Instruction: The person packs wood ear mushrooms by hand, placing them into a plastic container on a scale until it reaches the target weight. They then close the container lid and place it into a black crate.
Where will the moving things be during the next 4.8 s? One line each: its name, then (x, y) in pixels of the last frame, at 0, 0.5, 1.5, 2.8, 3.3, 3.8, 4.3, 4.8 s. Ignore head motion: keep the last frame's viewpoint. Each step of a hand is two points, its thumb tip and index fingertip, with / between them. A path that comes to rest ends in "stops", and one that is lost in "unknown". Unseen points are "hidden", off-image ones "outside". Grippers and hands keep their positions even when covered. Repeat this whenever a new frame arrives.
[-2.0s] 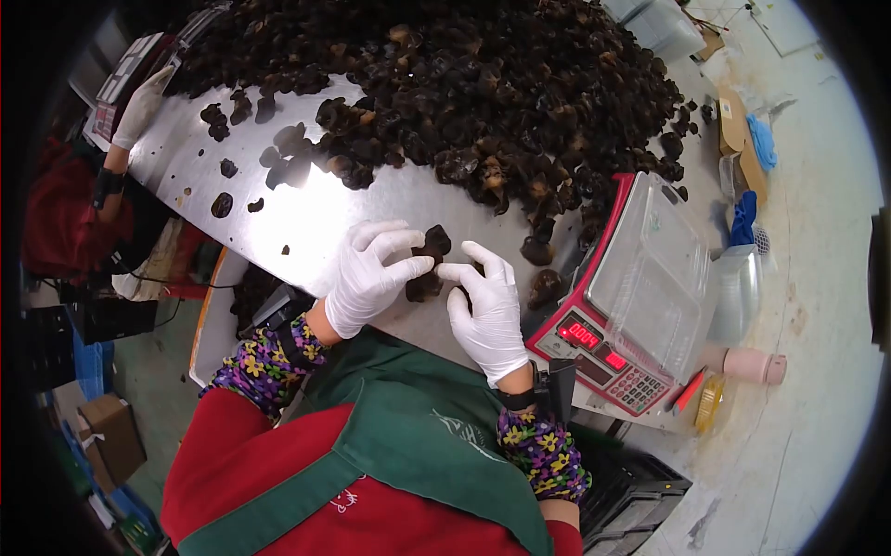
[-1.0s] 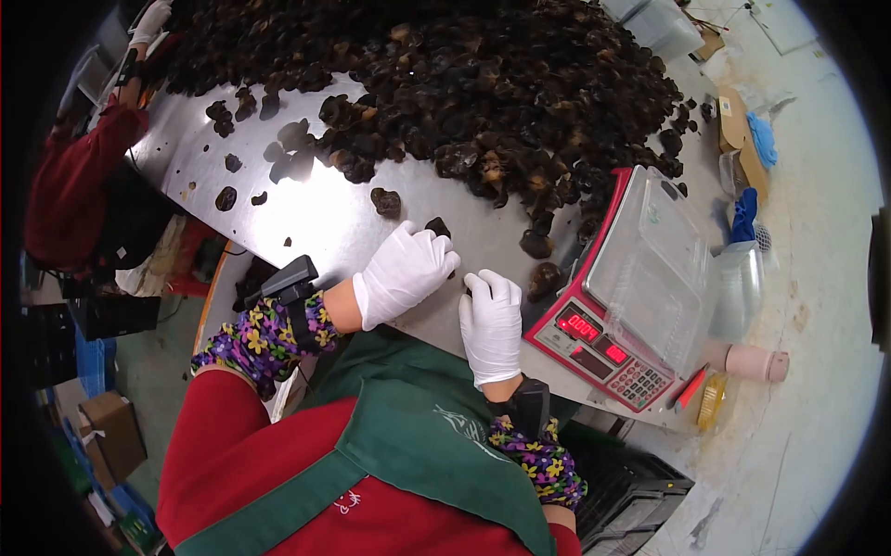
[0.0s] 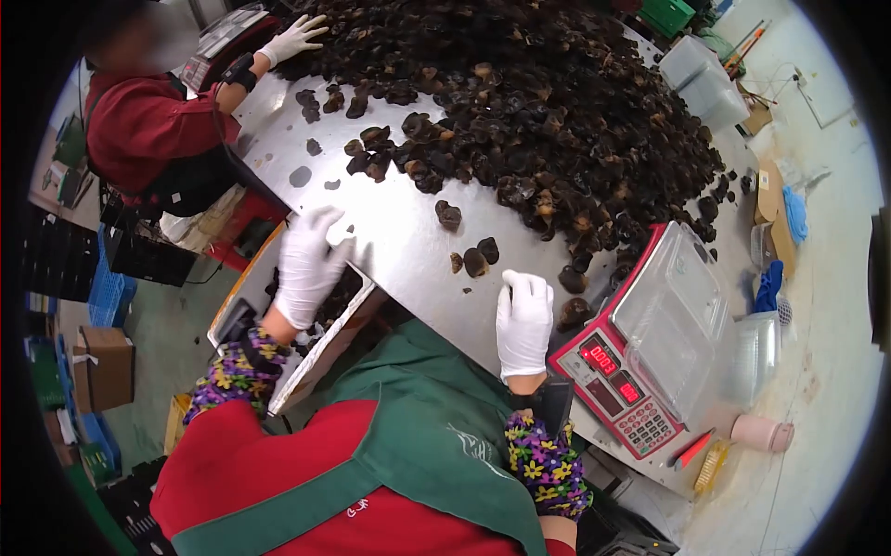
small handful of wood ear mushrooms: hidden hidden hidden (503, 265) (500, 288) (643, 332) (661, 356) hidden
handful of wood ear mushrooms: hidden hidden hidden (459, 230) (468, 254) (487, 253) (463, 229) (680, 355)
left hand: (349, 243)/(339, 213) (475, 289)/(466, 281) (537, 236)/(548, 208) (454, 276)/(447, 214) (476, 284)/(485, 249) (499, 276)/(511, 233) (474, 244)/(489, 218) (690, 385)/(719, 357)
right hand: (505, 291)/(508, 273) (505, 301)/(507, 295) (554, 369)/(569, 366) (491, 337)/(503, 312) (495, 302)/(508, 277) (631, 340)/(669, 314) (682, 419)/(705, 404) (676, 422)/(693, 407)

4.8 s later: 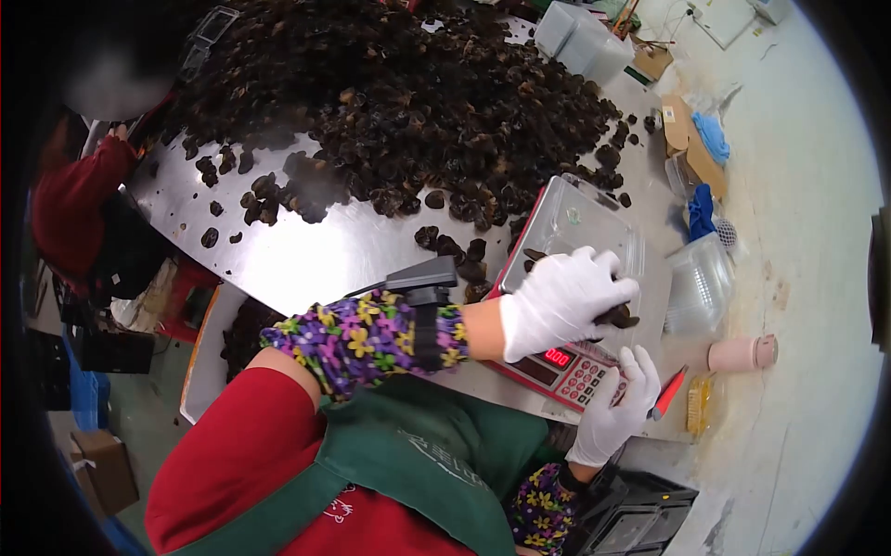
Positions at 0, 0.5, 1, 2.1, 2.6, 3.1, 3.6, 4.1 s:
handful of wood ear mushrooms: (454, 252) (454, 252) (473, 290) hidden hidden hidden hidden hidden
clump of wood ear mushrooms: hidden hidden hidden hidden hidden (415, 246) (555, 236) (583, 283)
left hand: (609, 330)/(631, 290) (462, 284)/(478, 225) (463, 302)/(467, 291) (424, 301)/(434, 264) (411, 229)/(414, 217) (368, 242)/(378, 230) (570, 243)/(599, 214) (590, 307)/(617, 261)
right hand: (612, 372)/(625, 352) (625, 380)/(635, 363) (615, 378)/(623, 360) (615, 379)/(623, 364) (597, 365)/(609, 351) (588, 374)/(597, 360) (606, 373)/(615, 355) (615, 371)/(637, 352)

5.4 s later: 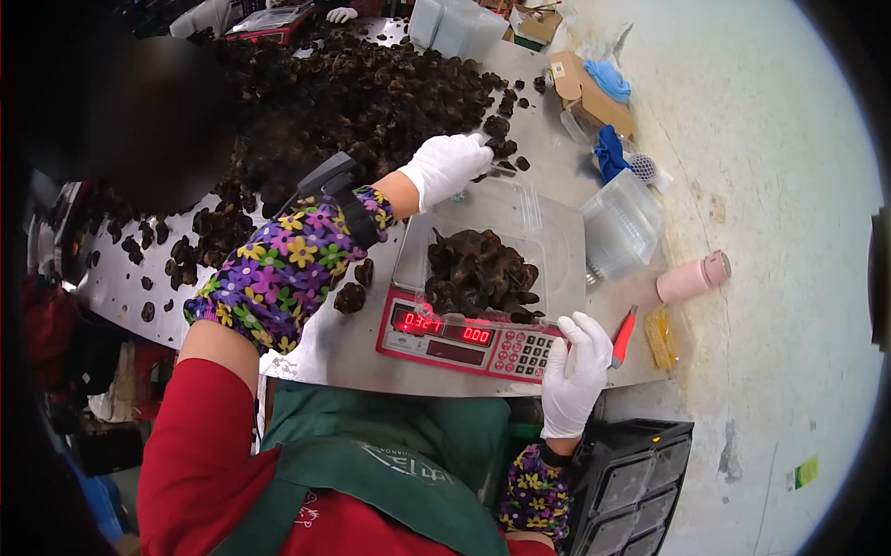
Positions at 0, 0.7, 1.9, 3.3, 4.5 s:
left hand: (466, 170)/(468, 168) (447, 260)/(457, 253) (462, 288)/(463, 282) (347, 287)/(347, 251) (500, 284)/(518, 238)
right hand: (559, 343)/(564, 322) (497, 279)/(500, 255) (475, 291)/(484, 276) (526, 317)/(530, 292) (547, 327)/(562, 300)

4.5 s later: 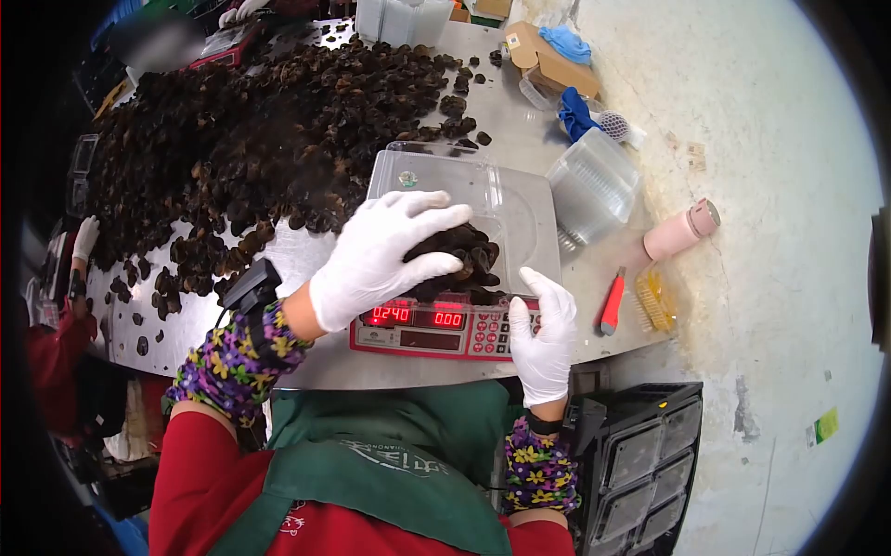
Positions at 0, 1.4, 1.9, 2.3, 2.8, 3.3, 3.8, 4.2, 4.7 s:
brown wood ear mushroom piece: hidden hidden hidden hidden hidden hidden (399, 215) (294, 256) (277, 266)
left hand: (450, 263)/(461, 212) (421, 237)/(431, 226) (437, 236)/(461, 220) (337, 214)/(342, 189) (336, 266)/(341, 244) (442, 289)/(459, 255) (382, 221)/(389, 209) (310, 253)/(312, 235) (388, 303)/(355, 234)
right hand: (515, 302)/(526, 271) (466, 270)/(473, 250) (483, 267)/(485, 250) (512, 269)/(511, 257) (522, 259)/(520, 248) (510, 258)/(509, 248) (525, 271)/(525, 260) (519, 263)/(517, 254) (528, 240)/(525, 225)

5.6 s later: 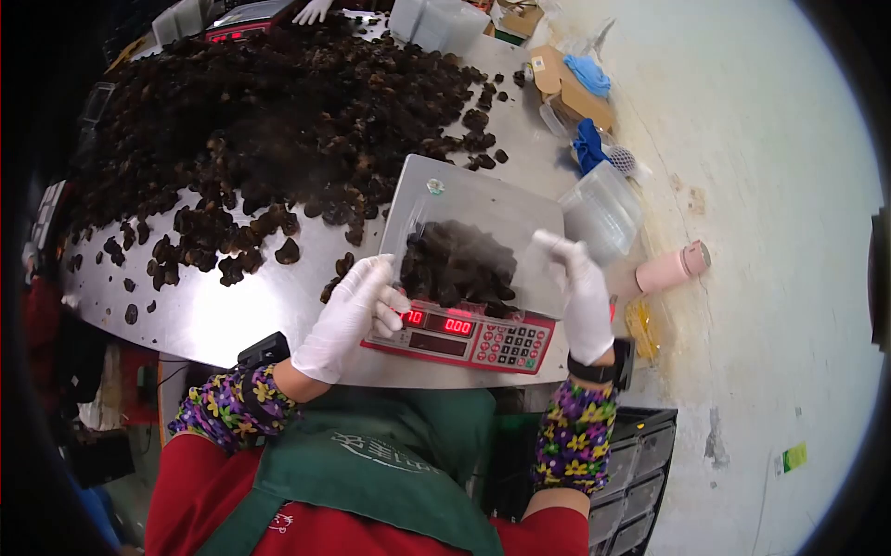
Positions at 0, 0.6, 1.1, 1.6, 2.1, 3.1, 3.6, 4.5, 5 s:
clear plastic clamshell container: (459, 261) (462, 267) (532, 322) outside hidden hidden hidden hidden hidden
clear plastic clamshell container: hidden hidden hidden hidden hidden (641, 188) (477, 234) stops
left hand: (387, 270)/(393, 261) (398, 294)/(391, 287) (484, 382)/(483, 368) (391, 357)/(398, 353) (278, 315)/(281, 304) (288, 326)/(287, 318) (275, 326)/(276, 316) (276, 320)/(278, 293) (280, 315)/(271, 274)
right hand: (573, 244)/(537, 242) (513, 318)/(516, 313) (571, 368)/(586, 344) outside (699, 360)/(710, 340) (661, 222)/(662, 222) (480, 311)/(493, 269) (445, 370)/(443, 365) (568, 363)/(564, 355)

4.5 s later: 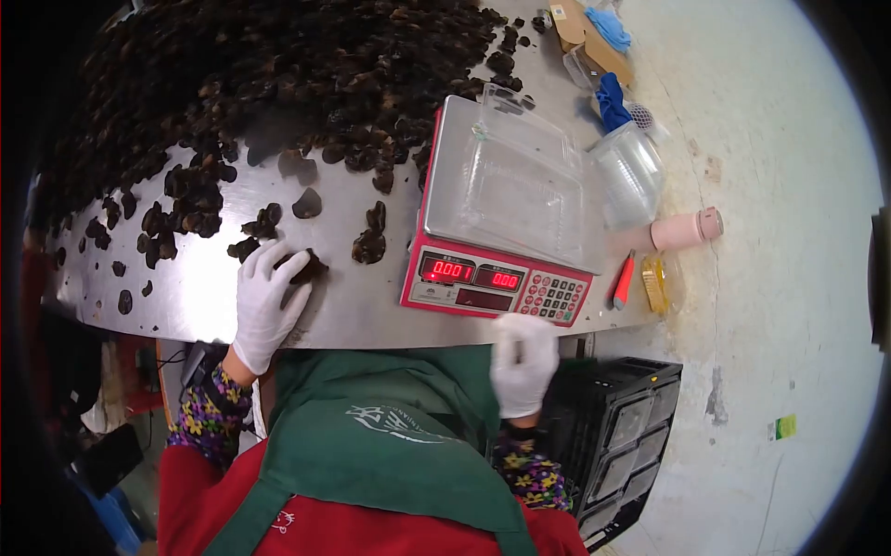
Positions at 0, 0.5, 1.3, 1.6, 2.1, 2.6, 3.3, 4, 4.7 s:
brown wood ear mushroom piece: (306, 204) (306, 204) (306, 204) (306, 204) (306, 204) (306, 204) (306, 204) (331, 208) hidden
bunch of wood ear mushrooms: (299, 267) (303, 261) (303, 262) (299, 265) (305, 268) (295, 276) (301, 292) (418, 276) (513, 191)
left hand: (301, 286)/(304, 255) (306, 278)/(293, 233) (287, 283)/(275, 254) (297, 273)/(277, 231) (285, 243)/(261, 193) (278, 304)/(271, 279) (166, 313)/(156, 307) (340, 219)/(334, 201) (375, 252)/(375, 238)
right hand: (502, 330)/(503, 326) (600, 318)/(596, 309) (587, 304)/(596, 291) (406, 336)/(403, 304) (306, 285)/(334, 215) (304, 317)/(306, 253) (306, 304)/(299, 284) (401, 280)/(401, 259) (546, 261)/(553, 234)

